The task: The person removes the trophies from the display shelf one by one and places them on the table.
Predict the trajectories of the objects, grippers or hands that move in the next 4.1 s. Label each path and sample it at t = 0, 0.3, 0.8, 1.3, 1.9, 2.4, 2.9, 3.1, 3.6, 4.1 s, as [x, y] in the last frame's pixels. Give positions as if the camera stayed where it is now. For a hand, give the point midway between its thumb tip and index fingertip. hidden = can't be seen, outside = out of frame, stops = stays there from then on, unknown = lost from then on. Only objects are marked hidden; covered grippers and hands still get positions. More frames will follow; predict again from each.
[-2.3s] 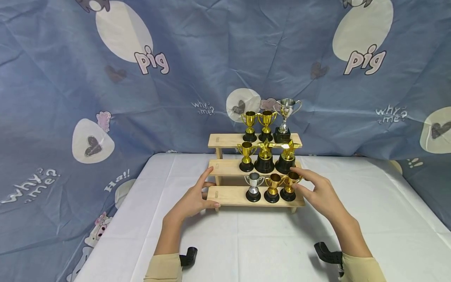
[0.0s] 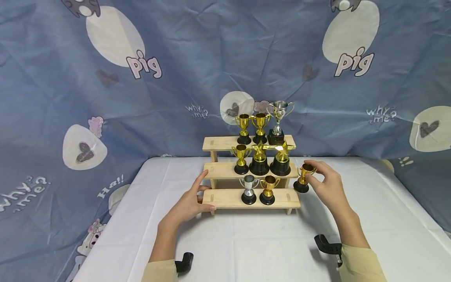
small bronze trophy cup: [304, 179] [305, 175] [305, 171] [304, 168] [301, 167] stops
right hand: [301, 168] [302, 165] [300, 161] [298, 159] [294, 158] [295, 159] [297, 157] [300, 156] [301, 153] [293, 154]

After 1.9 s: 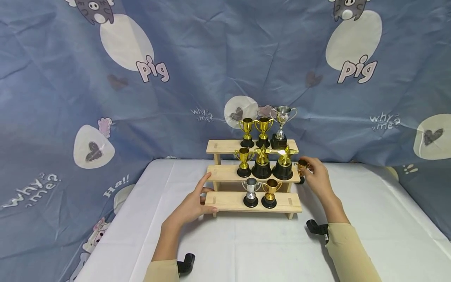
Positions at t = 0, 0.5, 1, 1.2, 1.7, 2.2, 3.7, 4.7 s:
right hand: [297, 162] [298, 163] [300, 161] [302, 160] [304, 157] [295, 157] [266, 179] [265, 184]

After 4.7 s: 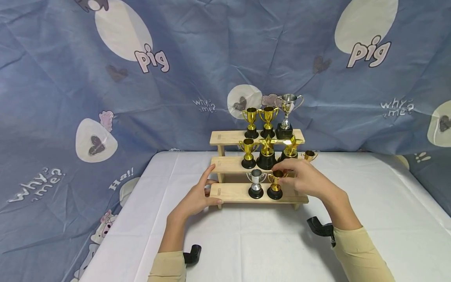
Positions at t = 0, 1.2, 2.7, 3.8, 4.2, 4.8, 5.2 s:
small bronze trophy cup: [276, 185] [288, 179] [311, 171] [322, 163] stops
right hand: [270, 176] [283, 168] [306, 160] [321, 153] stops

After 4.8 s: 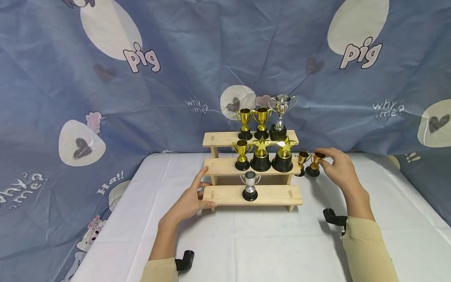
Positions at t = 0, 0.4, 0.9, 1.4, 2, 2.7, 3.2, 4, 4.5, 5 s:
right hand: [313, 155] [313, 156] [312, 156] [312, 155] [312, 156] [313, 148] [311, 146] [290, 151] [272, 160] [260, 164]

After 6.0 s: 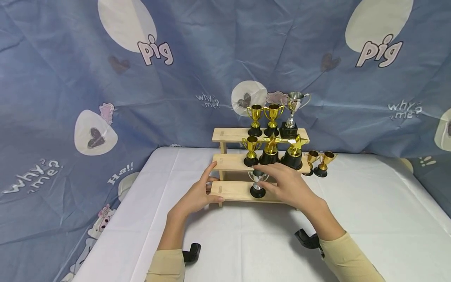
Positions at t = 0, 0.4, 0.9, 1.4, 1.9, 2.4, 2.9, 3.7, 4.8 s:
small silver trophy cup: [258, 183] [261, 184] [276, 180] [287, 176] [303, 175] [316, 174] [322, 172] [333, 167] [341, 165]
right hand: [251, 175] [255, 174] [270, 169] [282, 164] [297, 162] [311, 162] [319, 159] [330, 154] [338, 154]

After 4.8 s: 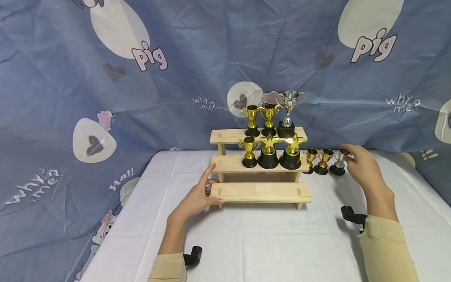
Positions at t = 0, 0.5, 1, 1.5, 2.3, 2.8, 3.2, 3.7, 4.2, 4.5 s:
right hand: [337, 151] [336, 153] [336, 152] [337, 151] [339, 144] [328, 140] [315, 143] [302, 144] [295, 144] [292, 144]

